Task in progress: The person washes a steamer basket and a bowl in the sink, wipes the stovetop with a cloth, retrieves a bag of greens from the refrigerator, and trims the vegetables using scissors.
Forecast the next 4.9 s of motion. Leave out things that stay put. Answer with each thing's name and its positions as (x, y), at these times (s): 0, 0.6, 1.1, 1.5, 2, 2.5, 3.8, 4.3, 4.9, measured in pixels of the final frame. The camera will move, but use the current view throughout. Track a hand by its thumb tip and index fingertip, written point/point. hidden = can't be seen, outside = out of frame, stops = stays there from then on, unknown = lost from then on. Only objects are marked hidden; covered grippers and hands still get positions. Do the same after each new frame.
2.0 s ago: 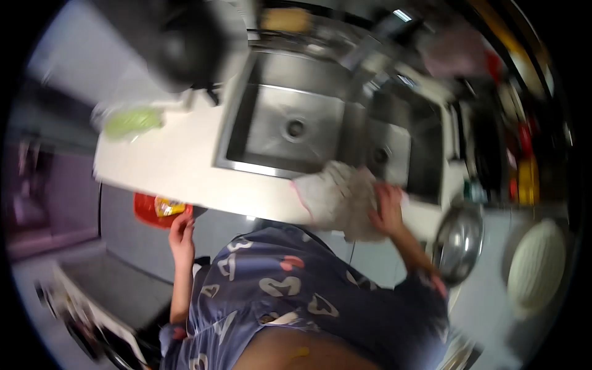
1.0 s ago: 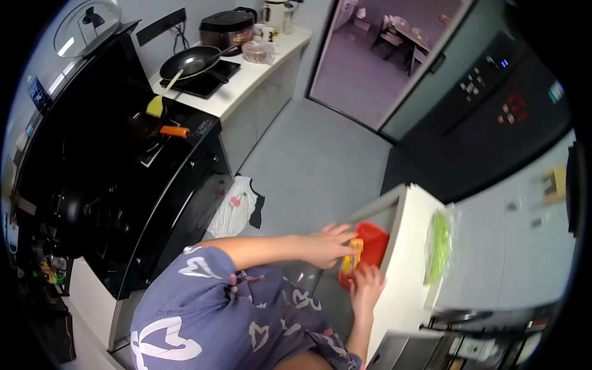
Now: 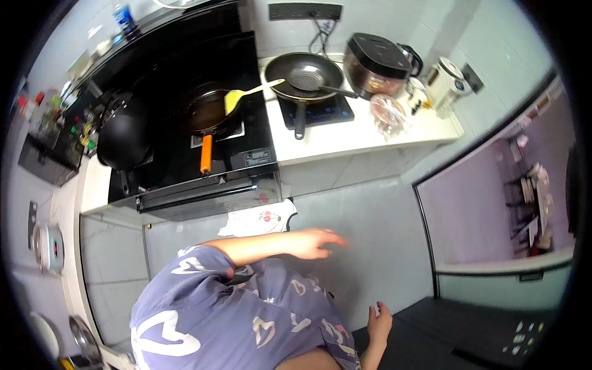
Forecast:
yellow spatula: (241, 95) (241, 95) (237, 97) (212, 81) (206, 99) (205, 98) hidden hidden hidden
left hand: (327, 256)/(341, 247) (185, 224)/(189, 211) (163, 238)/(160, 229) (177, 212)/(175, 203) (185, 162)/(191, 160) (169, 209)/(173, 206) outside outside outside
right hand: (373, 309)/(380, 304) (280, 106)/(287, 100) (272, 76)/(275, 81) (249, 59)/(248, 58) (217, 132)/(220, 126) (208, 139)/(215, 144) unknown

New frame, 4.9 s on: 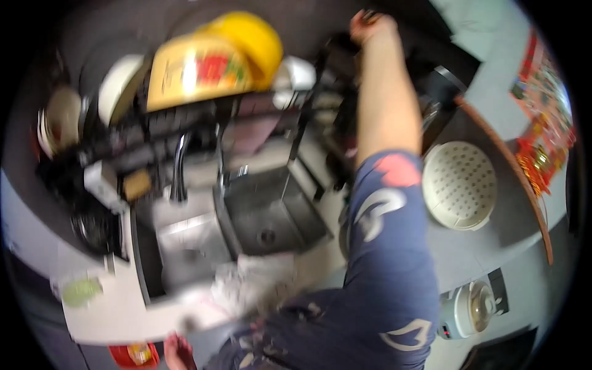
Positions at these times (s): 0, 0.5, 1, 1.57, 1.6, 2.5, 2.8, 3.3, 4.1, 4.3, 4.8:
white wiping cloth: (256, 282) (256, 282) (239, 292) outside outside hidden hidden hidden hidden hidden hidden
left hand: (170, 335)/(172, 332) (203, 325)/(201, 318) (215, 322)/(208, 306) outside outside unknown
right hand: (369, 20)/(364, 18) (361, 151)/(360, 128) (258, 290)/(256, 287) outside outside unknown

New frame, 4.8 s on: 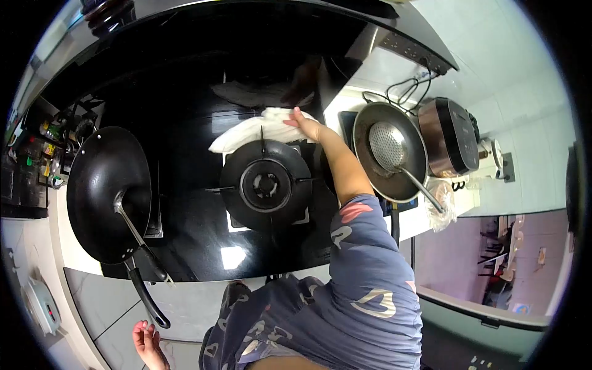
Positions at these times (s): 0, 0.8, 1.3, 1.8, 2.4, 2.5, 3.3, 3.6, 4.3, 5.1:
white wiping cloth: (264, 128) (329, 226) (324, 224) (215, 251) (198, 260) (237, 262) (364, 139) (318, 70) (145, 91) (204, 110)
left hand: (144, 330)/(141, 324) (179, 321)/(179, 314) (173, 322)/(172, 314) (167, 337)/(164, 330) (162, 324)/(161, 317) (165, 318)/(164, 311) (131, 259)/(121, 269) stops
right hand: (294, 110)/(285, 122) (324, 255)/(337, 239) (311, 245)/(320, 223) (203, 284)/(197, 258) (211, 286)/(203, 265) (249, 282)/(246, 261) (351, 157)/(374, 135) (293, 73)/(313, 55) (145, 100)/(143, 92) (199, 88)/(199, 89)

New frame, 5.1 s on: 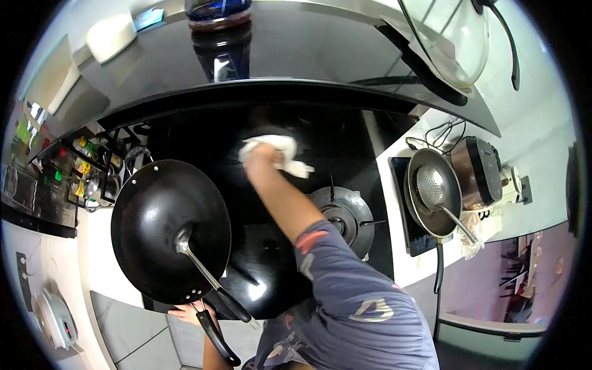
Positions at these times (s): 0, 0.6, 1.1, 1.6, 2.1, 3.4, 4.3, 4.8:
white wiping cloth: (275, 154) (274, 120) (325, 299) (315, 296) (423, 267) (319, 296) (346, 334) (346, 334)
left hand: (190, 295)/(171, 304) (187, 297)/(171, 303) (191, 294)/(172, 299) (193, 304)/(173, 299) (204, 339)/(190, 336) (222, 344)/(219, 337) (276, 334)/(278, 331) (379, 346)/(380, 343)
right hand: (272, 132)/(267, 131) (317, 95)/(281, 90) (285, 321)/(294, 295) (312, 321)/(314, 305) (427, 263)/(436, 256) (309, 316)/(303, 300) outside outside

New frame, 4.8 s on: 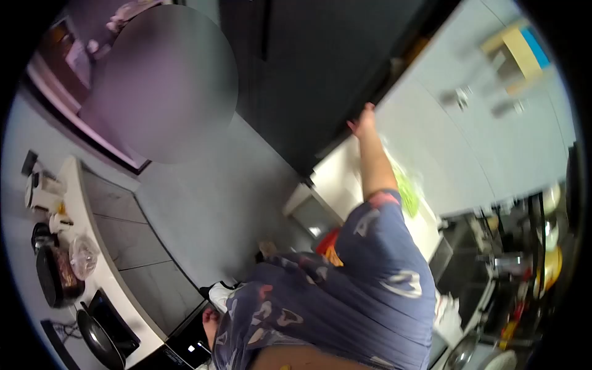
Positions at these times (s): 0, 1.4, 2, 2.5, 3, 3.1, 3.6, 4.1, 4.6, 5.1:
brown hand towel: hidden (307, 111) (313, 106) (313, 122) (318, 140) (335, 143) (346, 116) (342, 116) (328, 117) hidden
dark refrigerator door with red magnets: (328, 79) (328, 79) (328, 79) (328, 79) (328, 79) (328, 79) (328, 79) (328, 79) (328, 79) (342, 32)
left hand: (214, 312)/(212, 309) (315, 89)/(317, 91) (292, 109)/(293, 107) (313, 120)/(314, 116) (365, 125)/(362, 114) (365, 121)/(362, 113) (346, 89)/(354, 104) (336, 110)/(335, 113) (285, 1)/outside outside
right hand: (367, 103)/(362, 106) (269, 98)/(321, 109) (295, 105)/(297, 98) (322, 113)/(320, 107) (381, 65)/(381, 69) (369, 64)/(371, 67) (349, 101)/(351, 95) (328, 114)/(333, 108) (286, 153)/(299, 152) (200, 227)/(210, 239)

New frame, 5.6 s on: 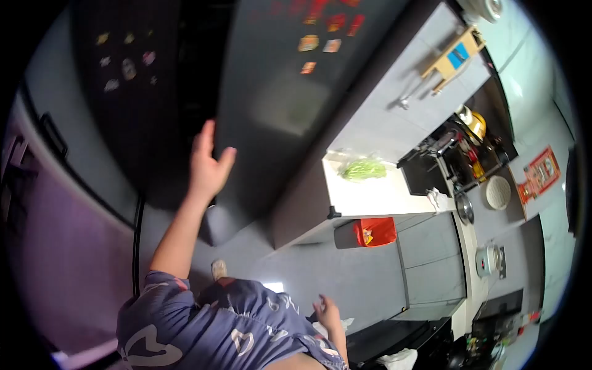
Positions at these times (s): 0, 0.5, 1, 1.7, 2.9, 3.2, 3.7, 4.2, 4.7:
dark refrigerator door with red magnets: (282, 106) (366, 170) (363, 175) (382, 227) (380, 238) (373, 234) (368, 225) (366, 186) (352, 175)
plastic bag of leafy greens: hidden (227, 107) (227, 107) (230, 109) (229, 113) (228, 107) (229, 95) (225, 128) (179, 220)
left hand: (229, 150)/(212, 121) (247, 291)/(254, 280) (229, 196)/(232, 192) (248, 120)/(239, 119) (224, 106)/(222, 99) (214, 92)/(214, 93) (214, 89)/(214, 88) (203, 128)/(201, 124) (159, 215)/(158, 208)
right hand: (314, 304)/(321, 296) (367, 231)/(365, 211) (397, 245)/(390, 229) (395, 262)/(404, 263) (395, 244)/(404, 248) (397, 247)/(405, 250) (398, 251)/(405, 252) (389, 235)/(394, 233) (369, 265)/(370, 250)

